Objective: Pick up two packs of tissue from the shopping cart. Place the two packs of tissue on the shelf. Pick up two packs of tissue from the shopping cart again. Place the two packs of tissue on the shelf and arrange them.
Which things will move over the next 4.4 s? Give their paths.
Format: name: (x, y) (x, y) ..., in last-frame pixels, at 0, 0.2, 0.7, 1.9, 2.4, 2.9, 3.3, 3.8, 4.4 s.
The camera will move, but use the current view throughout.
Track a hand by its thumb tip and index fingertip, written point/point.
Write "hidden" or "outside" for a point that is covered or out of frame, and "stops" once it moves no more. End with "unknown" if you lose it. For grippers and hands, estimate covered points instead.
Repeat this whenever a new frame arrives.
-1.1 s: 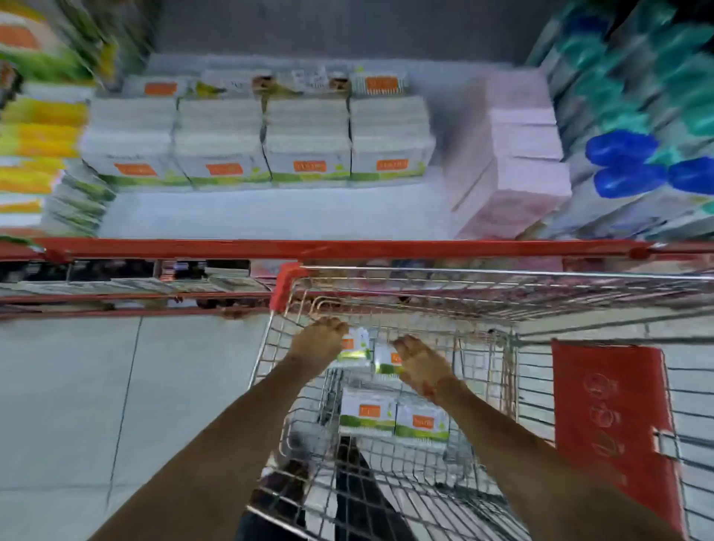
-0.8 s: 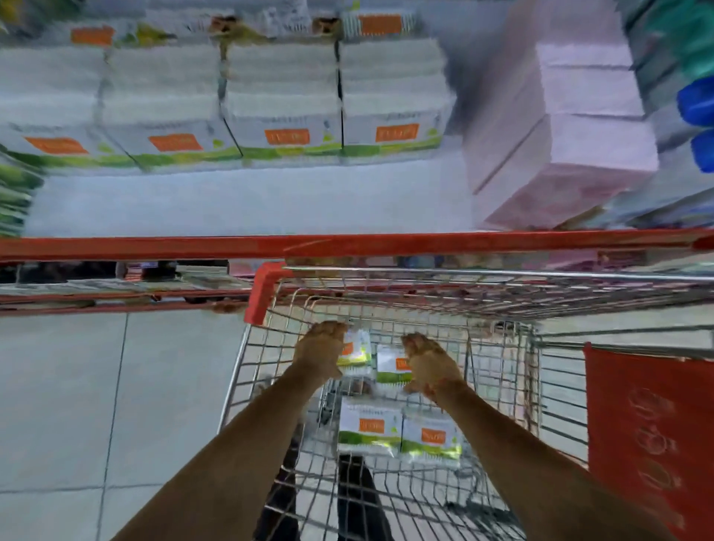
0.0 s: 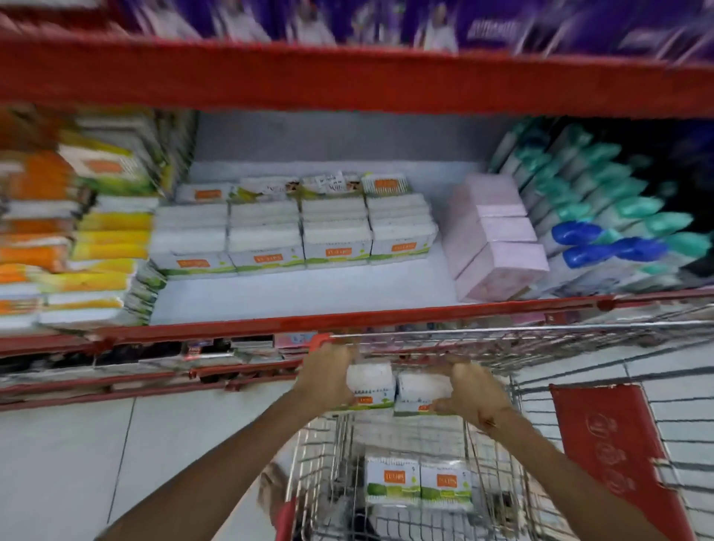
white and green tissue pack with orange label: (367, 386) (330, 342) (202, 285) (172, 295) stops
white and green tissue pack with orange label: (423, 393) (395, 350) (258, 284) (258, 292) stops
white and green tissue pack with orange label: (393, 480) (393, 480) (393, 480) (393, 480) (395, 476) (393, 480) (379, 435) (361, 311) (358, 285)
white and green tissue pack with orange label: (446, 484) (446, 484) (446, 484) (446, 484) (441, 479) (433, 484) (427, 432) (433, 310) (419, 283)
left hand: (355, 396)/(359, 360) (319, 358)/(325, 311) (177, 303)/(184, 254) (396, 374)/(399, 369) (396, 461)/(394, 436) (393, 482)/(391, 442) (374, 447)/(377, 407) (358, 337)/(352, 281) (354, 301)/(357, 254)
right hand: (427, 406)/(429, 369) (399, 365)/(397, 319) (268, 295)/(264, 249) (422, 397)/(419, 395) (446, 477)/(443, 446) (436, 485)/(434, 454) (434, 442)/(421, 407) (440, 327)/(426, 283) (423, 295)/(414, 254)

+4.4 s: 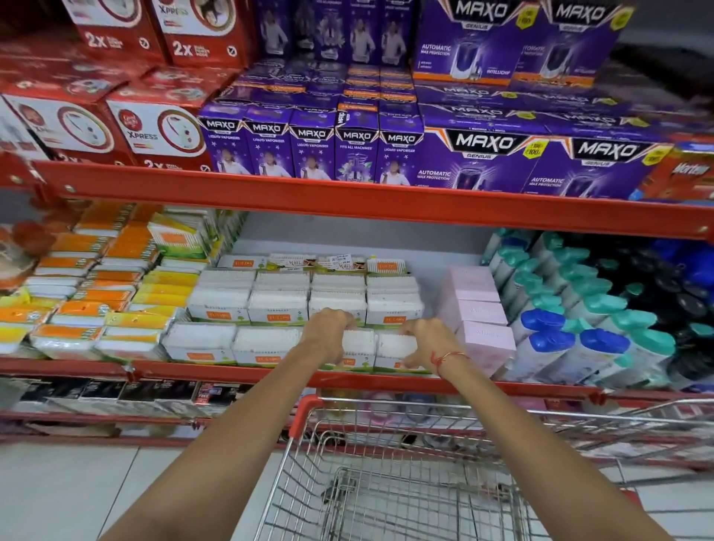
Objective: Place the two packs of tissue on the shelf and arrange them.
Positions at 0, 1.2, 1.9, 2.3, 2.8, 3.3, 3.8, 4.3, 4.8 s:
white and green tissue pack with orange label: (200, 342) (210, 329) (201, 322) (209, 321) stops
white and green tissue pack with orange label: (268, 346) (274, 333) stops
white and green tissue pack with orange label: (349, 349) (339, 348) (339, 348) (341, 350) (337, 335) (338, 328) (346, 330) stops
white and green tissue pack with orange label: (399, 351) (392, 353) (392, 353) (402, 352) (398, 335) (396, 328) stops
left hand: (343, 363)/(352, 323) (205, 320)/(209, 333) (235, 321)/(239, 347) (321, 335)/(320, 365) (327, 327)/(326, 340) (330, 317)/(330, 335) (246, 317)/(241, 271) (232, 348)/(229, 273) (240, 353)/(236, 264)
right hand: (404, 364)/(400, 327) (269, 327)/(278, 338) (275, 324)/(282, 345) (368, 345)/(369, 367) (394, 335)/(396, 341) (390, 324)/(389, 338) (257, 323)/(281, 273) (257, 341)/(274, 272) (251, 343)/(281, 265)

